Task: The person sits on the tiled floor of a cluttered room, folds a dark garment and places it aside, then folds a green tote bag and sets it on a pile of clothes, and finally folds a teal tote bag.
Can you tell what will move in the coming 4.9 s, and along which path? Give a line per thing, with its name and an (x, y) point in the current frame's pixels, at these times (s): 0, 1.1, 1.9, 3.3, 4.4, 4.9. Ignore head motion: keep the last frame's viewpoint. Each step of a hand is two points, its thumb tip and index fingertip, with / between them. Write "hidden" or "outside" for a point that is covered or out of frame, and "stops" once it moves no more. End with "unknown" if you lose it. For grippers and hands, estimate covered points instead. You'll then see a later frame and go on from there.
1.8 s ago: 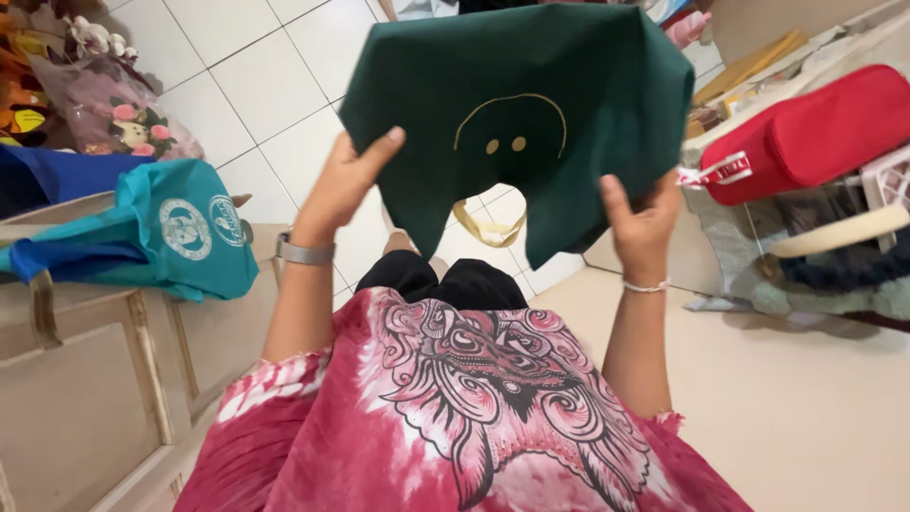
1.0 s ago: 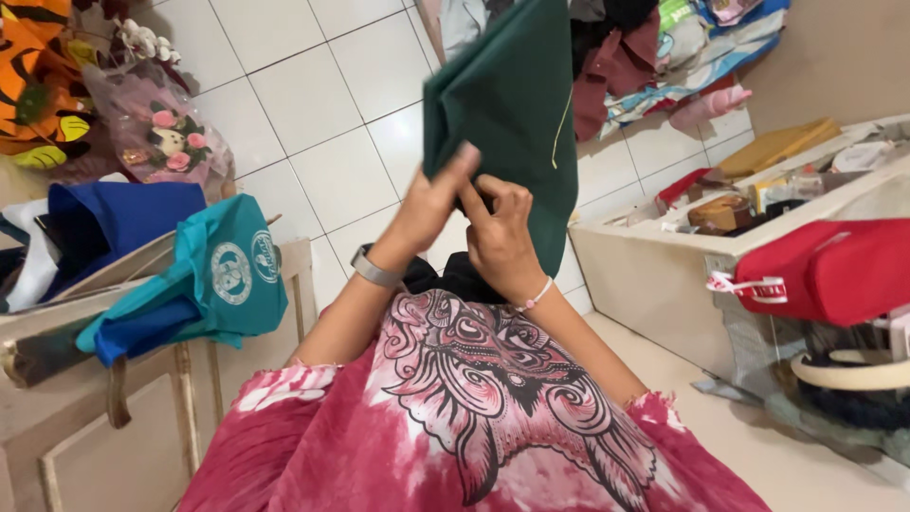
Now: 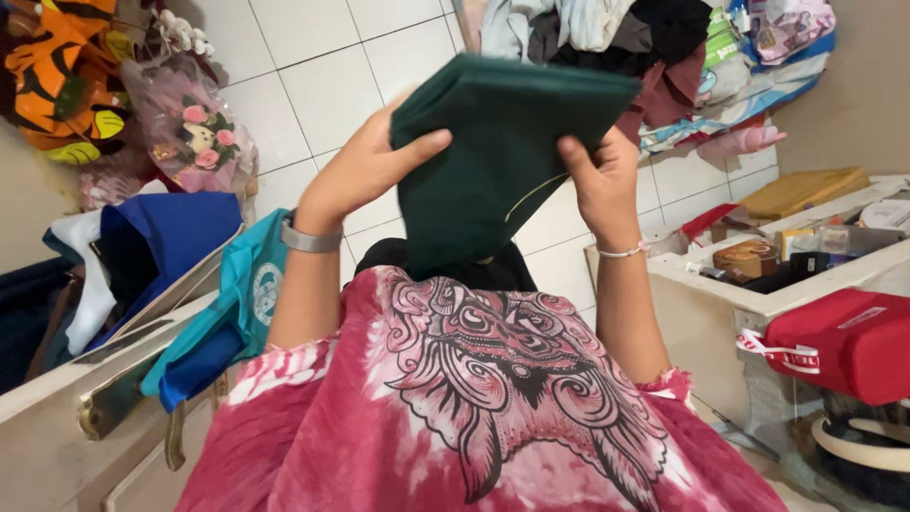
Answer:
dark green tote bag with yellow handles: (498, 154) (556, 39) outside outside outside outside
left hand: (443, 142)/(441, 119) (509, 59)/outside outside outside outside outside
right hand: (562, 139)/(560, 123) (635, 35)/(650, 10) outside outside outside outside

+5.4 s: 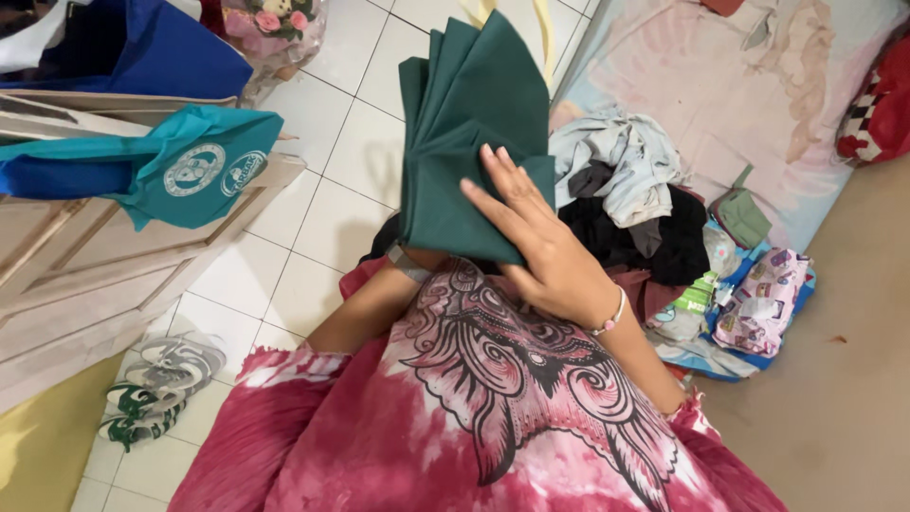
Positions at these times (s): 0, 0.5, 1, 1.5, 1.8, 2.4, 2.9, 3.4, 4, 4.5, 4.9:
dark green tote bag with yellow handles: (476, 149) (507, 153) (546, 134) (500, 96) (551, 89) (609, 57) (602, 55) (520, 8) outside outside outside
left hand: (461, 170)/(478, 139) (493, 188)/(509, 154) (525, 174)/(522, 130) (483, 131)/(499, 111) (530, 124)/(539, 96) (573, 119)/(552, 47) (564, 106)/(551, 28) (517, 47)/(518, 41) outside outside outside
right hand: (506, 256)/(467, 180) (540, 203)/(520, 172) (572, 138)/(578, 138) (578, 223)/(518, 186) (637, 97)/(607, 92) (615, 92)/(625, 74) (584, 105)/(598, 84) (569, 27)/(571, 0) outside outside outside

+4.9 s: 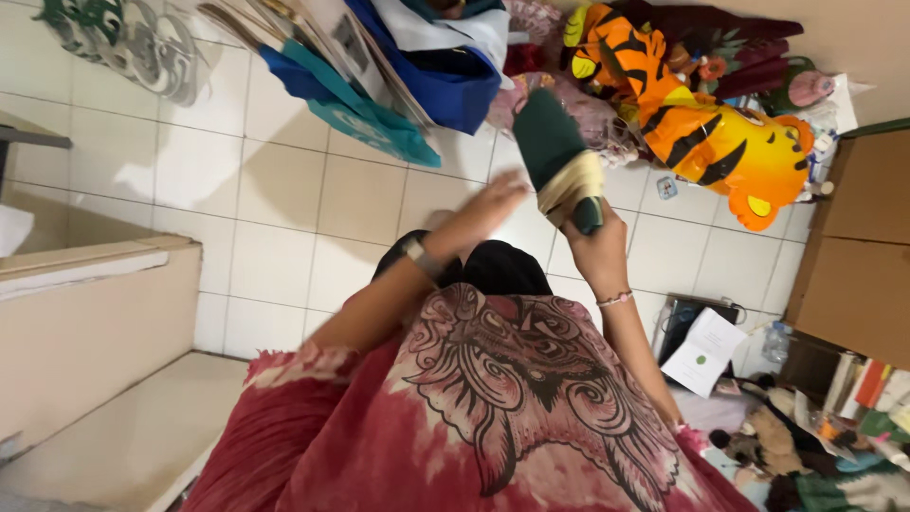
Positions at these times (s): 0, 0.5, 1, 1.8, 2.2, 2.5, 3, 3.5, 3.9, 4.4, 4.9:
dark green tote bag with yellow handles: (559, 159) (593, 187) (544, 182) (550, 195) (548, 190) (509, 187) (398, 127) (392, 136) (403, 154) (473, 182) (434, 93)
large royal blue tote bag: (444, 92) (448, 82) (454, 89) (443, 106) (437, 110) (424, 98) (428, 90) (419, 92) (416, 94) (418, 100) (345, 65)
left hand: (523, 189)/(519, 168) (439, 114)/(439, 71) (443, 85)/(442, 66) (424, 133)/(432, 98) (425, 132)/(430, 84) (402, 83)/(414, 37) (392, 52)/(400, 43) (375, 43)/(395, 6) (379, 51)/(395, 37) (388, 126)/(405, 85) (413, 134)/(418, 115)
right hand: (567, 219)/(576, 206) (578, 236)/(585, 232) (520, 224)/(537, 216) (516, 227)/(542, 220) (514, 224)/(533, 219) (499, 228)/(508, 212) (445, 139)/(436, 70) (426, 137)/(417, 98) (436, 164)/(427, 127) (496, 199)/(495, 182) (443, 114)/(456, 96)

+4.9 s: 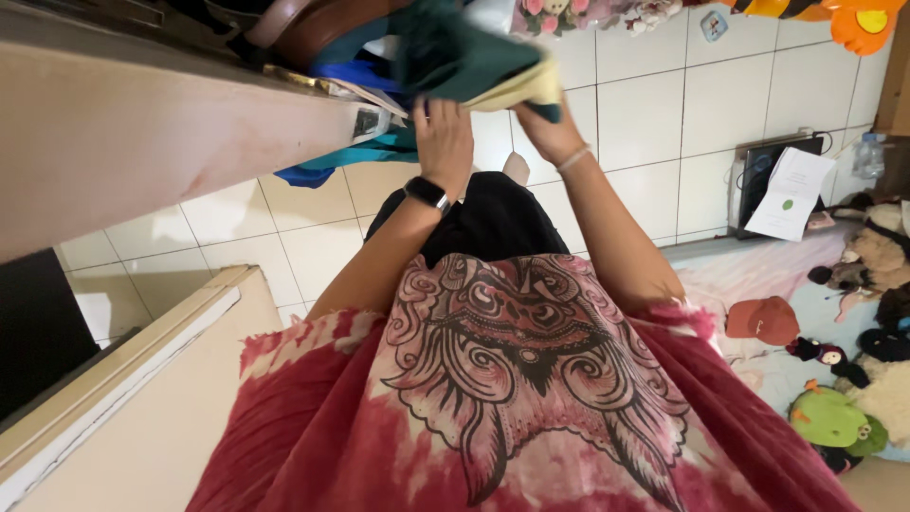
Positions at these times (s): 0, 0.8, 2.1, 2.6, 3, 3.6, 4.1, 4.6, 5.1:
dark green tote bag with yellow handles: (476, 64) (446, 79) (441, 88) (437, 80) (422, 96) (488, 97) hidden hidden hidden
large royal blue tote bag: (363, 68) (369, 89) (367, 78) (373, 83) (377, 89) (386, 91) (412, 94) (406, 69) (445, 59)
left hand: (461, 116)/(458, 92) (473, 140)/(462, 85) (489, 74)/(480, 58) (510, 80)/(504, 74) (484, 87)/(492, 58) (469, 94)/(474, 87) (473, 76)/(478, 75) (490, 35)/(491, 16) (436, 136)/(440, 121)
right hand: (495, 86)/(503, 57) (462, 67)/(459, 47) (506, 91)/(499, 87) (509, 106)/(499, 100) (512, 109)/(498, 98) (514, 113)/(499, 106) (515, 112)/(496, 103) (507, 75)/(495, 69) (518, 9)/(508, 6)

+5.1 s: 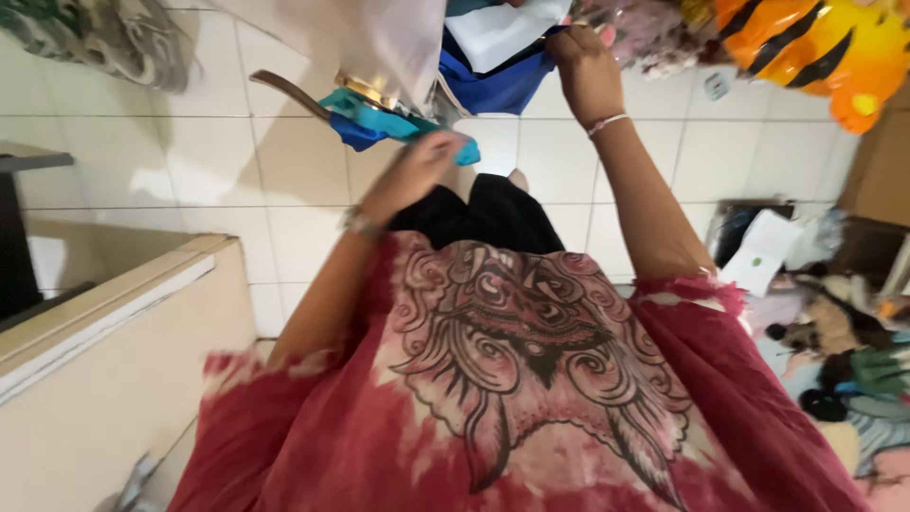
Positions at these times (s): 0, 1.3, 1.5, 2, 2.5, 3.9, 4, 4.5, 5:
teal tote bag with white logos: (398, 125) (405, 83) (425, 95) (436, 100) (375, 88) (444, 215) (453, 233) (485, 326) (495, 329)
large royal blue tote bag: (495, 78) (507, 11) stops
left hand: (460, 145)/(466, 131) outside/(372, 7) unknown
right hand: (555, 44)/(547, 39) (408, 53)/(401, 17) (415, 31)/(421, 14) outside outside (537, 320)/(553, 315) (564, 353)/(577, 355) (482, 262)/(490, 238) (475, 217)/(487, 210)

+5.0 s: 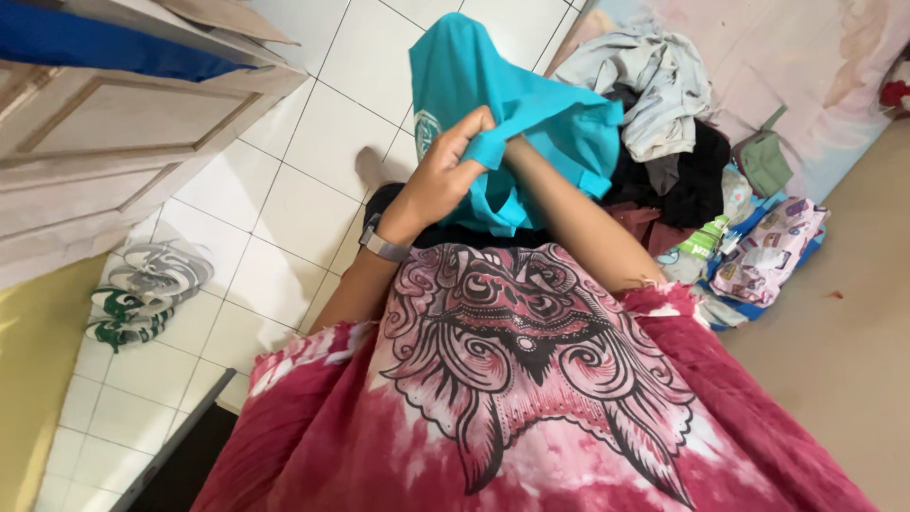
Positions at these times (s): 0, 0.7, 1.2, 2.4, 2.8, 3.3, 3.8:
teal tote bag with white logos: (512, 121) (536, 138) (516, 97) (459, 80) (482, 93) (531, 64) (534, 107)
pink hair straightener with black cord: hidden hidden hidden (798, 187) (699, 255) (630, 253) (631, 242)
left hand: (496, 148)/(488, 151) (459, 43)/(455, 9) outside outside outside outside outside
right hand: (433, 94)/(438, 77) (539, 114)/(533, 84) (605, 82)/(605, 35) (877, 272)/(882, 228) (763, 321)/(750, 276) (676, 279)/(656, 269) (679, 254)/(654, 254)

